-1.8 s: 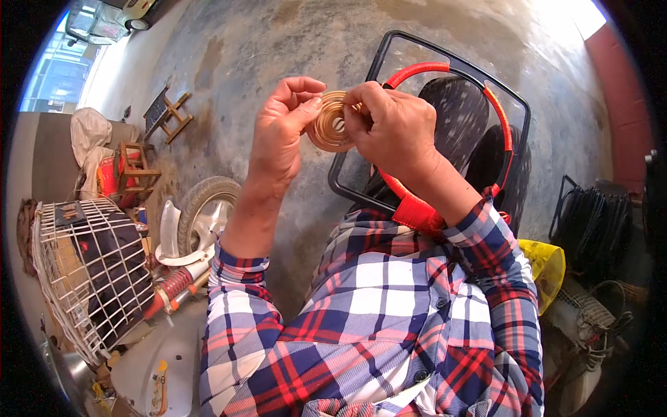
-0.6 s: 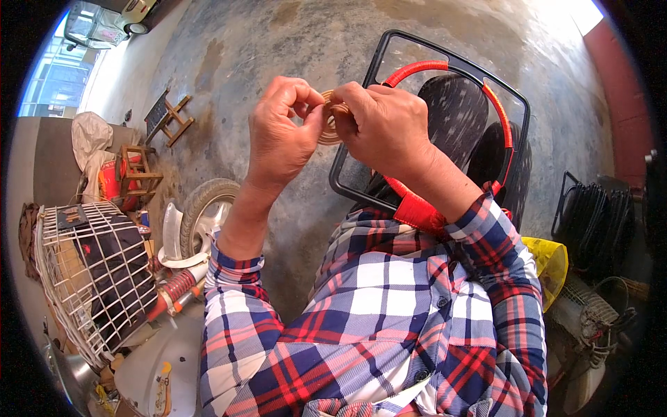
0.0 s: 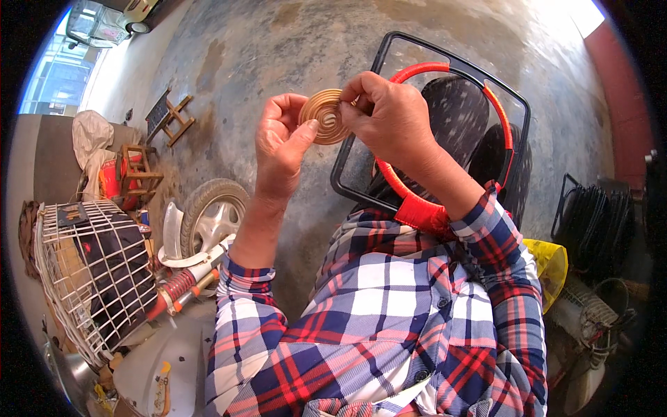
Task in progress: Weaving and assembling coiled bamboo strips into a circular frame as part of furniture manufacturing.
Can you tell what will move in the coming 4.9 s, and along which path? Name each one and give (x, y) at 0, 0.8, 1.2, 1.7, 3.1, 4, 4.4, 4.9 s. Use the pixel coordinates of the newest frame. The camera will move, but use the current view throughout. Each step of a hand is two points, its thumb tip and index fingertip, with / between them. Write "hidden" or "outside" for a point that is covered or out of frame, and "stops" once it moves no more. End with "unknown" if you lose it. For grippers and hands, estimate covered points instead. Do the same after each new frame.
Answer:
tan spiral bamboo coil: (327, 117) (330, 124) (332, 123) (331, 124) stops
left hand: (315, 119)/(304, 99) (315, 114)/(314, 107) (319, 115)/(317, 107) (320, 113)/(319, 105) (321, 118)/(319, 110) stops
right hand: (342, 107)/(352, 99) (344, 115)/(352, 108) (344, 114)/(353, 108) (341, 118)/(346, 104) stops

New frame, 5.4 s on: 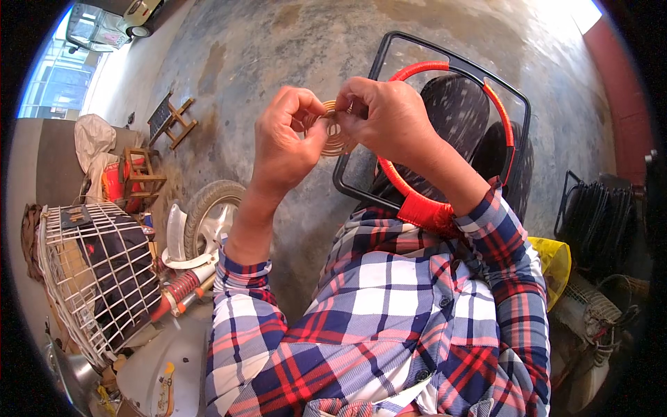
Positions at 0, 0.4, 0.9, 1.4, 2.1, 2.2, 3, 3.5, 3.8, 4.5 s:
left hand: (320, 120)/(320, 109) (323, 119)/(321, 110) (321, 119)/(320, 109) (328, 117)/(326, 110) (313, 107)/(323, 108) (315, 106)/(324, 109) (317, 121)/(315, 111) (322, 118)/(319, 112) (324, 109)/(322, 104) (316, 110)/(326, 98)

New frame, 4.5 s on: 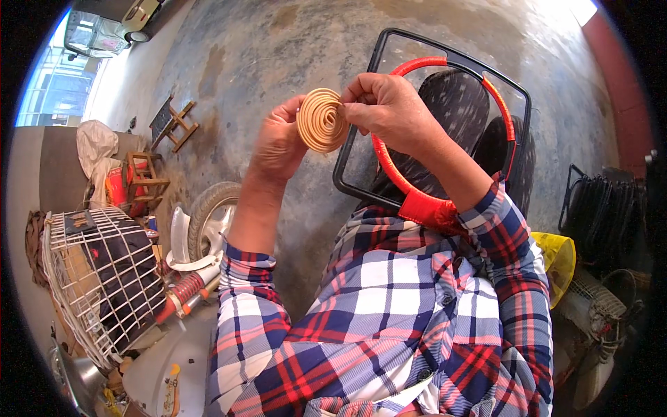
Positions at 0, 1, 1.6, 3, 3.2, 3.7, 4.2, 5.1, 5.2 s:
tan spiral bamboo coil: (323, 120) (324, 124) (324, 129) (328, 128) (328, 128) (330, 128) (333, 132) (336, 137) (338, 138)
left hand: (315, 110)/(325, 97) (312, 118)/(320, 103) (309, 123)/(322, 110) (318, 127)/(330, 102) (296, 132)/(325, 102) (316, 125)/(334, 103) (312, 119)/(338, 106) (321, 117)/(345, 113) (321, 118)/(345, 114)
right hand: (347, 112)/(347, 109) (345, 112)/(346, 112) (345, 119)/(347, 116) (352, 123)/(354, 104) (348, 124)/(353, 107) (348, 125)/(353, 108) (351, 129)/(353, 111) stops

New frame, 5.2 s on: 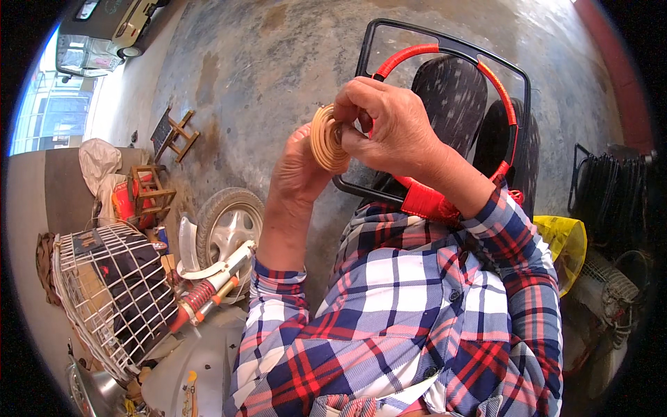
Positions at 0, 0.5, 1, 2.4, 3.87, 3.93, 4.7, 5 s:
tan spiral bamboo coil: (331, 139) (335, 141) (337, 142) (333, 122) (341, 128) stops
left hand: (312, 119)/(338, 113) (308, 126)/(338, 116) (322, 124)/(348, 119) (330, 136)/(336, 130) (327, 127)/(326, 120) (326, 127)/(326, 121) (327, 122)/(321, 112) (304, 119)/(320, 109)
right hand: (346, 130)/(345, 114) (347, 133)/(347, 115) (351, 135)/(349, 116) (350, 124)/(358, 110) (355, 120)/(363, 117) (354, 121)/(363, 118) (346, 123)/(353, 112) (347, 112)/(354, 106)

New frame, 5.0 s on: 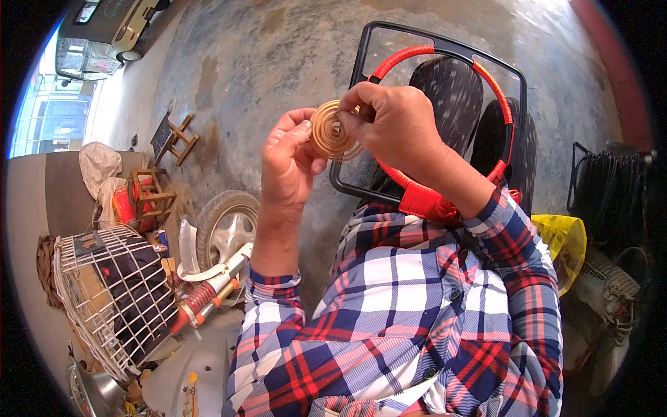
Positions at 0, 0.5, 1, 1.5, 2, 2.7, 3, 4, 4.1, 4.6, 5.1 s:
tan spiral bamboo coil: (337, 130) (332, 130) (334, 131) (335, 132) (328, 128) (330, 131) (328, 132) stops
left hand: (301, 120)/(317, 110) (323, 128)/(324, 124) (324, 131)/(319, 125) (319, 126)/(317, 121) (297, 123)/(298, 108) (297, 137)/(292, 117) (321, 130)/(312, 122) (313, 122)/(313, 114) (310, 125)/(309, 116) (310, 125)/(309, 118) (315, 120)/(309, 113)
right hand: (343, 114)/(350, 107) (344, 121)/(353, 112) (346, 126)/(351, 118) (342, 128)/(344, 115) (340, 117)/(344, 110) (341, 119)/(345, 112) (340, 121)/(344, 115) (334, 123)/(338, 113) (335, 122)/(340, 112) stops

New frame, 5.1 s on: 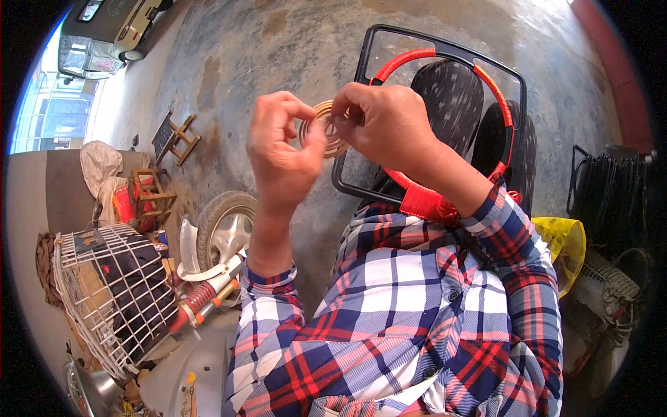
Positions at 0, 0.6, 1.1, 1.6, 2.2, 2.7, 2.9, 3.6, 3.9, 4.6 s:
left hand: (317, 121)/(311, 114) (311, 133)/(300, 109) (316, 128)/(314, 121) (315, 128)/(311, 124) (317, 127)/(315, 118) (316, 130)/(314, 120) (318, 128)/(315, 119) (320, 127)/(317, 118) (326, 123)/(317, 118) (286, 119)/(286, 101)

